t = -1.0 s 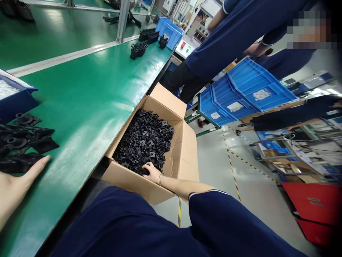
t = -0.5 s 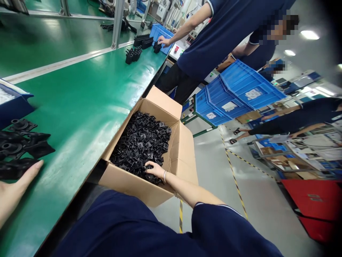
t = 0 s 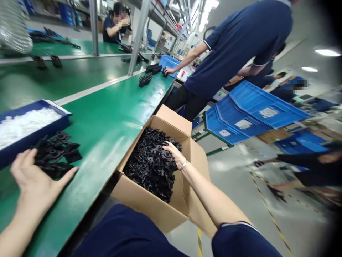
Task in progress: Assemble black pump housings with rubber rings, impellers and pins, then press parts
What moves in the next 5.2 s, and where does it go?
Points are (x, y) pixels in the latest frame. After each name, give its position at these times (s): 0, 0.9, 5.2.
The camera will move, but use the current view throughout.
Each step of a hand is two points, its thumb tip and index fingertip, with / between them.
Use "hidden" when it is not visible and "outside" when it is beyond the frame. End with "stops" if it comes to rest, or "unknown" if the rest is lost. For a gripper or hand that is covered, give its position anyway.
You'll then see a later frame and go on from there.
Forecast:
handful of black plastic parts: (168, 154) (77, 133) hidden
right hand: (163, 144)/(162, 143) (79, 133)/(81, 125) unknown

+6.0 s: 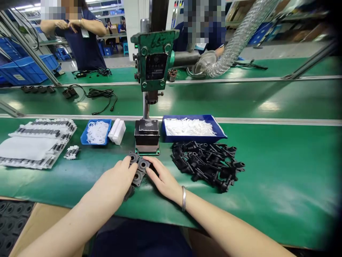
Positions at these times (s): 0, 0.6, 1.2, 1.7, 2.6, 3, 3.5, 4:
group of four black pump housings: (134, 177) (125, 179) (122, 182) (122, 181) (126, 181) (123, 187) stops
left hand: (117, 181)/(135, 170) (117, 181)/(117, 164) (134, 193)/(109, 168) (132, 194)/(108, 168) (131, 197)/(129, 174) (130, 200)/(126, 176) (130, 204)/(128, 171) (128, 201)/(130, 180)
right hand: (146, 169)/(142, 159) (143, 183)/(144, 159) (138, 185)/(138, 161) (137, 187)/(137, 163) (137, 187)/(139, 177) (137, 181)/(134, 176) (132, 179)/(124, 176) (147, 186)/(140, 182)

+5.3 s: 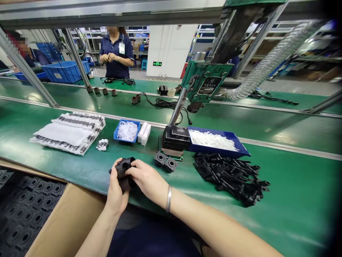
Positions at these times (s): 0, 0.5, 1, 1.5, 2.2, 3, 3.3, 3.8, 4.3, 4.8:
group of four black pump housings: (125, 173) (129, 173) (136, 173) (136, 171) (133, 154) (130, 161) (130, 161) (130, 161) (130, 161) (145, 164)
pair of black pump housings: (165, 162) (165, 162) (165, 162) (165, 162) (165, 160) (172, 175) (175, 181) (169, 173) (171, 171) (180, 171)
left hand: (114, 165)/(121, 160) (88, 166)/(99, 161) (147, 200)/(141, 161) (145, 177)/(141, 160) (142, 161)/(136, 149) (169, 185)/(171, 168) (184, 194)/(174, 176) (158, 162)/(170, 163) (140, 185)/(138, 153) (147, 185)/(152, 157)
right hand: (131, 174)/(125, 174) (136, 169)/(132, 173) (139, 175)/(138, 171) (137, 180)/(137, 174) (162, 170)/(168, 150) (169, 184)/(168, 158) (169, 189)/(170, 163) (171, 171)/(167, 161) (170, 173)/(167, 165) (184, 158)/(174, 166)

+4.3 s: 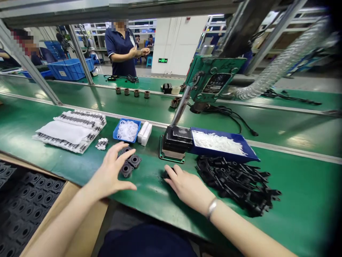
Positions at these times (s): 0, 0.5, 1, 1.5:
group of four black pump housings: (128, 162) (144, 166) (147, 169) (147, 169)
pair of black pump housings: (170, 173) (179, 175) (190, 182) (184, 185)
left hand: (136, 189)/(135, 154) (145, 187)/(151, 158) (202, 196)/(197, 167) (184, 214)/(186, 170)
right hand: (169, 176)/(167, 167) (184, 161)/(173, 169) (194, 171)/(179, 168) (197, 184)/(193, 167)

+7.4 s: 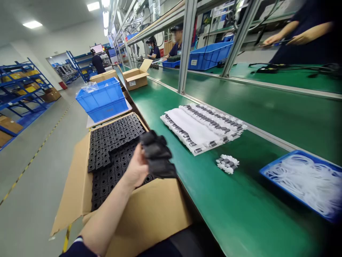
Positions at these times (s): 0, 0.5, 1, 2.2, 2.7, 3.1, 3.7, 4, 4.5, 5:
pair of black pump housings: (155, 151) hidden hidden (266, 203) (254, 204) (254, 204) (254, 204) (254, 204) (247, 197) (244, 197)
black pump housing: hidden hidden (326, 228) outside outside outside outside outside stops
black pump housing: hidden hidden (274, 228) (279, 228) outside outside outside outside stops
black pump housing: hidden hidden hidden (278, 198) (278, 198) (278, 198) (278, 198) (278, 198) (265, 196) (287, 216)
black pump housing: hidden hidden hidden hidden hidden (270, 232) (270, 232) (270, 232) (256, 224) (255, 222)

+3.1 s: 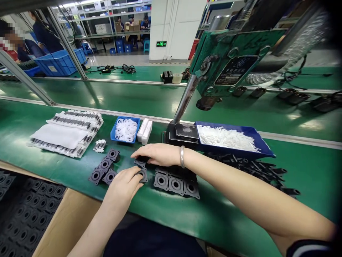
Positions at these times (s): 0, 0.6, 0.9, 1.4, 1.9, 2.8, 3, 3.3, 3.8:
black pump housing: (141, 162) (148, 164) (146, 167) stops
black pump housing: (142, 175) (149, 178) stops
black pump housing: (113, 154) (113, 154) (113, 154) (111, 158) (121, 160) (122, 180) (120, 181) (116, 176) (129, 167)
black pump housing: (110, 177) (110, 177) (110, 177) (109, 179) (109, 178) (110, 180) (112, 182) (126, 187) (133, 177)
left hand: (141, 180)/(143, 177) (144, 189)/(149, 182) (115, 183)/(101, 173) (117, 177)/(90, 165) (100, 170)/(102, 161) (104, 192)/(111, 182) (122, 196)/(114, 180) (126, 192)/(122, 176) (131, 185)/(130, 158)
right hand: (148, 162)/(132, 158) (153, 165)/(139, 164) (136, 157)/(127, 155) (117, 166)/(103, 156) (121, 168)/(116, 157) (121, 191)/(118, 174) (119, 194)/(117, 177) (119, 183)/(118, 168) (131, 157)/(128, 151)

